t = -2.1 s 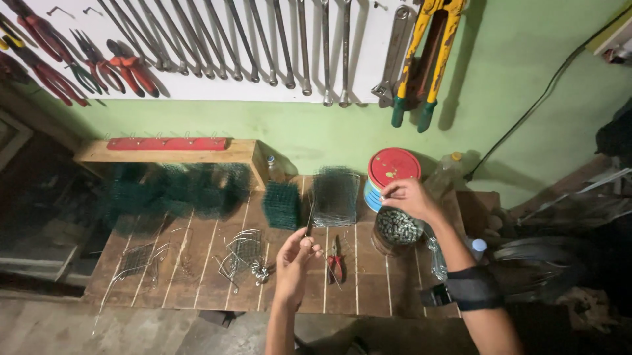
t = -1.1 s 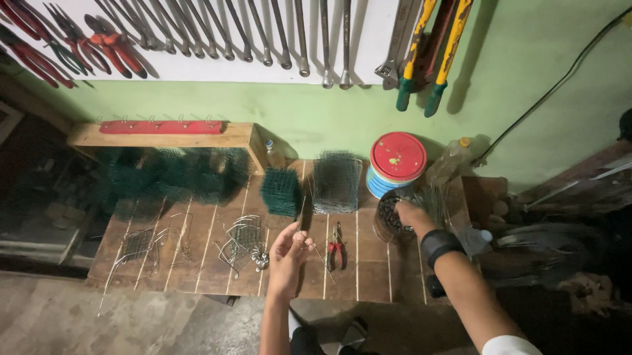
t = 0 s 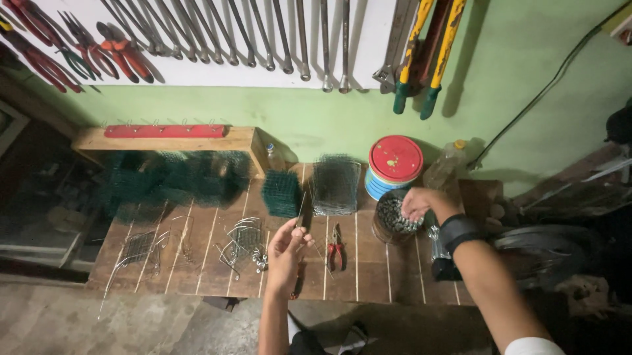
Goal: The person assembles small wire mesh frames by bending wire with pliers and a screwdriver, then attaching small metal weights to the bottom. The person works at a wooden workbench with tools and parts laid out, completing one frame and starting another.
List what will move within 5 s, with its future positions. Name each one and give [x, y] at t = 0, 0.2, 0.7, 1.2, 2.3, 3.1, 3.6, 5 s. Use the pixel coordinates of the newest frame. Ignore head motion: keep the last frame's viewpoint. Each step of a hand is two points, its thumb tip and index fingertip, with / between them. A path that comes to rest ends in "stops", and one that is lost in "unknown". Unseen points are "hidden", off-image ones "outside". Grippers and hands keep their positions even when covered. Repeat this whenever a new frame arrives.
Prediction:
bent metal wire: [314, 247] [316, 247] [320, 249] [318, 255] [314, 251] [320, 235] [319, 238] [226, 256]
small metal weight: hidden hidden hidden hidden hidden [400, 186] [361, 177] [232, 198]
left hand: [298, 232]/[298, 219] [301, 233]/[300, 220] [303, 232]/[305, 220] [302, 239]/[302, 226] [301, 239]/[299, 229] [306, 222]/[305, 210] [298, 214]/[300, 198] [213, 232]/[223, 216]
right hand: [405, 215]/[404, 216] [401, 202]/[400, 196] [405, 196]/[399, 184] [408, 215]/[402, 212] [398, 202]/[398, 194] [398, 193]/[396, 183] [362, 184]/[363, 171] [234, 206]/[238, 202]

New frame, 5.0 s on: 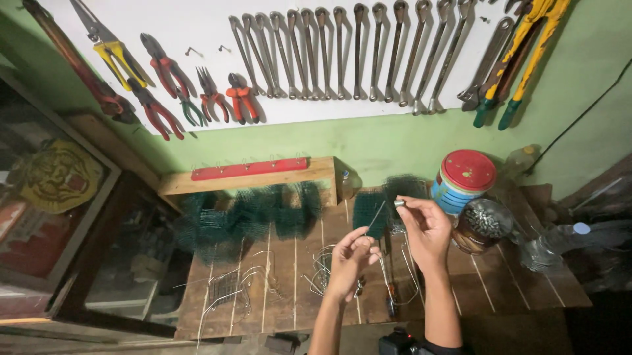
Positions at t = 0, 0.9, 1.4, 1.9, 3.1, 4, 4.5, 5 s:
bent metal wire: [382, 264] [381, 271] [379, 270] [377, 269] [377, 268] [376, 271] [359, 278] [362, 257]
small metal weight: [399, 202] [391, 211] [367, 231] [357, 225] [355, 226] [356, 223] [364, 244] [374, 269]
left hand: [366, 242]/[367, 228] [370, 245]/[371, 231] [365, 241]/[363, 223] [357, 236]/[359, 221] [355, 237]/[355, 223] [335, 211]/[355, 207] [340, 215]/[352, 210] [314, 210]/[322, 208]
right hand: [401, 210]/[408, 205] [394, 215]/[398, 202] [387, 226]/[392, 204] [384, 250]/[384, 241] [383, 257]/[385, 249] [385, 243]/[384, 250] [369, 248]/[368, 251] [385, 263]/[388, 260]

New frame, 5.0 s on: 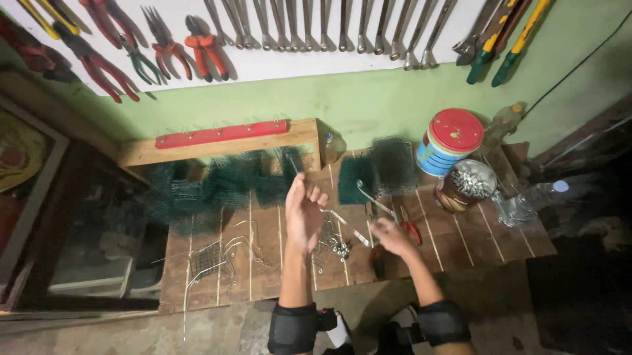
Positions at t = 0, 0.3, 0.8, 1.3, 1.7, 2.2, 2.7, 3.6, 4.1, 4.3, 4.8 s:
bent metal wire: [351, 229] [340, 243] [329, 249] [328, 281] [355, 267] [345, 277] [343, 284] [317, 298] [315, 298] [319, 293] [322, 292]
screwdriver with orange and black handle: [376, 252] [376, 252] [377, 253] [410, 216] [421, 261] [420, 289] [394, 262] [402, 249] [410, 242] [413, 238] [416, 225]
small metal weight: [363, 241] [344, 262] hidden hidden hidden hidden hidden hidden hidden hidden hidden
left hand: [297, 180]/[305, 176] [292, 176]/[297, 173] [288, 173]/[295, 174] [311, 183]/[320, 187] [318, 190]/[326, 186] [320, 191]/[330, 186] [326, 192]/[335, 188] [334, 189]/[346, 185] [337, 190]/[343, 179] [339, 189]/[347, 178] [334, 186]/[342, 176]
right hand: [370, 228]/[372, 224] [369, 257]/[373, 248] [372, 257]/[377, 248] [411, 203]/[407, 192] [408, 214]/[390, 191] [413, 217]/[386, 199] [411, 216]/[386, 197] [416, 208]/[390, 192] [422, 206]/[394, 192] [421, 205]/[394, 192] [414, 201]/[385, 186]

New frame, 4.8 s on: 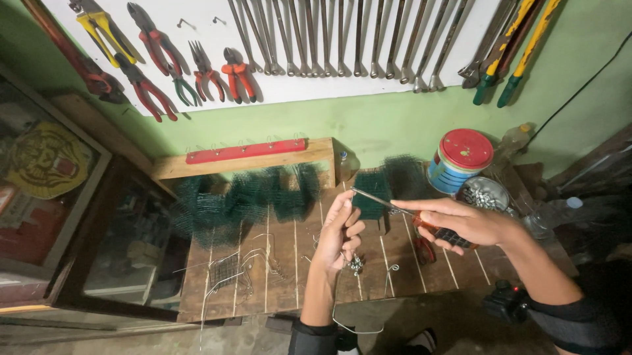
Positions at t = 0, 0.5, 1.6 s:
bent metal wire: [334, 306] [344, 302] [359, 292]
screwdriver with orange and black handle: [415, 215] [410, 202] [418, 195]
left hand: [346, 202]/[353, 193] [348, 200]/[356, 190] [357, 192]/[363, 182]
right hand: [422, 216]/[395, 202] [417, 207]/[392, 189] [430, 210]/[403, 193]

